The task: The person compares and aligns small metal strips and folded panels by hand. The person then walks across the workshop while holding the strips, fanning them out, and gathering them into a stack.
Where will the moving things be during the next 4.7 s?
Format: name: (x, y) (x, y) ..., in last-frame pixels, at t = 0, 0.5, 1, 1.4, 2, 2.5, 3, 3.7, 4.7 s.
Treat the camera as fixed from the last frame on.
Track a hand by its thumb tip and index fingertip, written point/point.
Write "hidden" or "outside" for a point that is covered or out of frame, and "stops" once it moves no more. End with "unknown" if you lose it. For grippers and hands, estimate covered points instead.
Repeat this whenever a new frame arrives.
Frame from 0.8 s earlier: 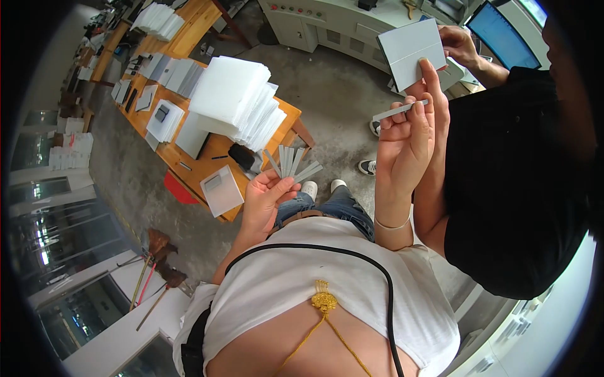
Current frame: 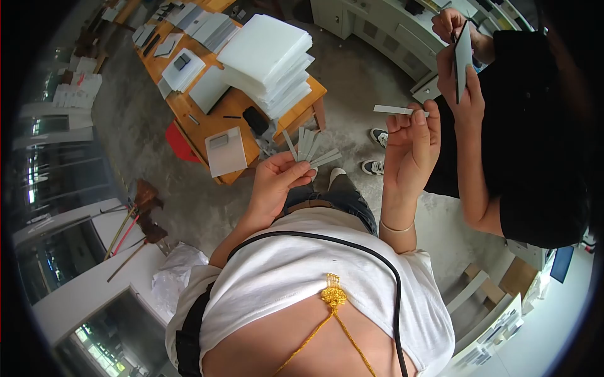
bunch of gray metal strips: (310, 149) (306, 158) (274, 180) (195, 218) (168, 235) (167, 231) (160, 231) (127, 191) (128, 141)
single gray metal strip: (398, 110) (375, 112) (331, 130) (258, 175) (226, 223) (201, 224) (203, 214) (187, 141) (158, 153)
left hand: (303, 165)/(306, 157) (303, 175)/(304, 168) (273, 197)/(276, 190) (197, 229)/(198, 225) (170, 245)/(170, 241) (167, 241)/(169, 236) (162, 241)/(163, 236) (127, 200)/(129, 197) (125, 148)/(127, 146)
right hand: (421, 116)/(428, 104) (396, 118)/(406, 106) (348, 139)/(361, 134) (266, 193)/(275, 179) (228, 221)/(236, 215) (202, 228)/(209, 216) (204, 218)/(206, 210) (191, 143)/(194, 138) (158, 157)/(163, 150)

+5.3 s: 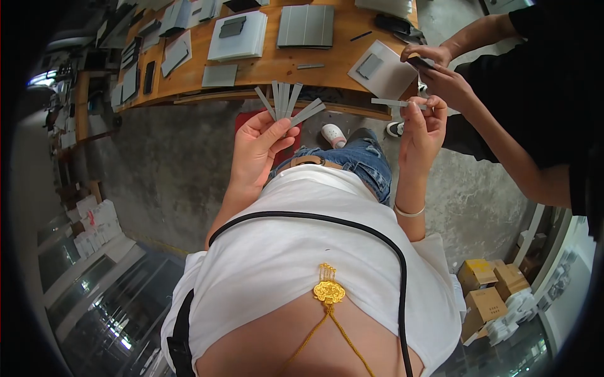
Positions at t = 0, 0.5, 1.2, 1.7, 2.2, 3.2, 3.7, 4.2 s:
bunch of gray metal strips: (286, 102) (293, 98) (282, 91) (277, 94) (263, 105) (195, 120) (178, 135) (193, 145)
single gray metal strip: (394, 103) (401, 94) (407, 81) (407, 72) (399, 72) hidden hidden hidden
left hand: (283, 122)/(285, 113) (290, 117)/(292, 109) (280, 112)/(283, 105) (275, 114)/(277, 107) (264, 123)/(266, 114) (197, 139)/(203, 129) (182, 155)/(188, 143) (195, 166)/(196, 154)
right hand: (411, 105)/(428, 103) (417, 102)/(428, 102) (418, 86)/(431, 87) (425, 81)/(437, 82) (418, 74)/(428, 67) (326, 70)/(340, 64) (223, 123)/(223, 120) (204, 141)/(207, 133)

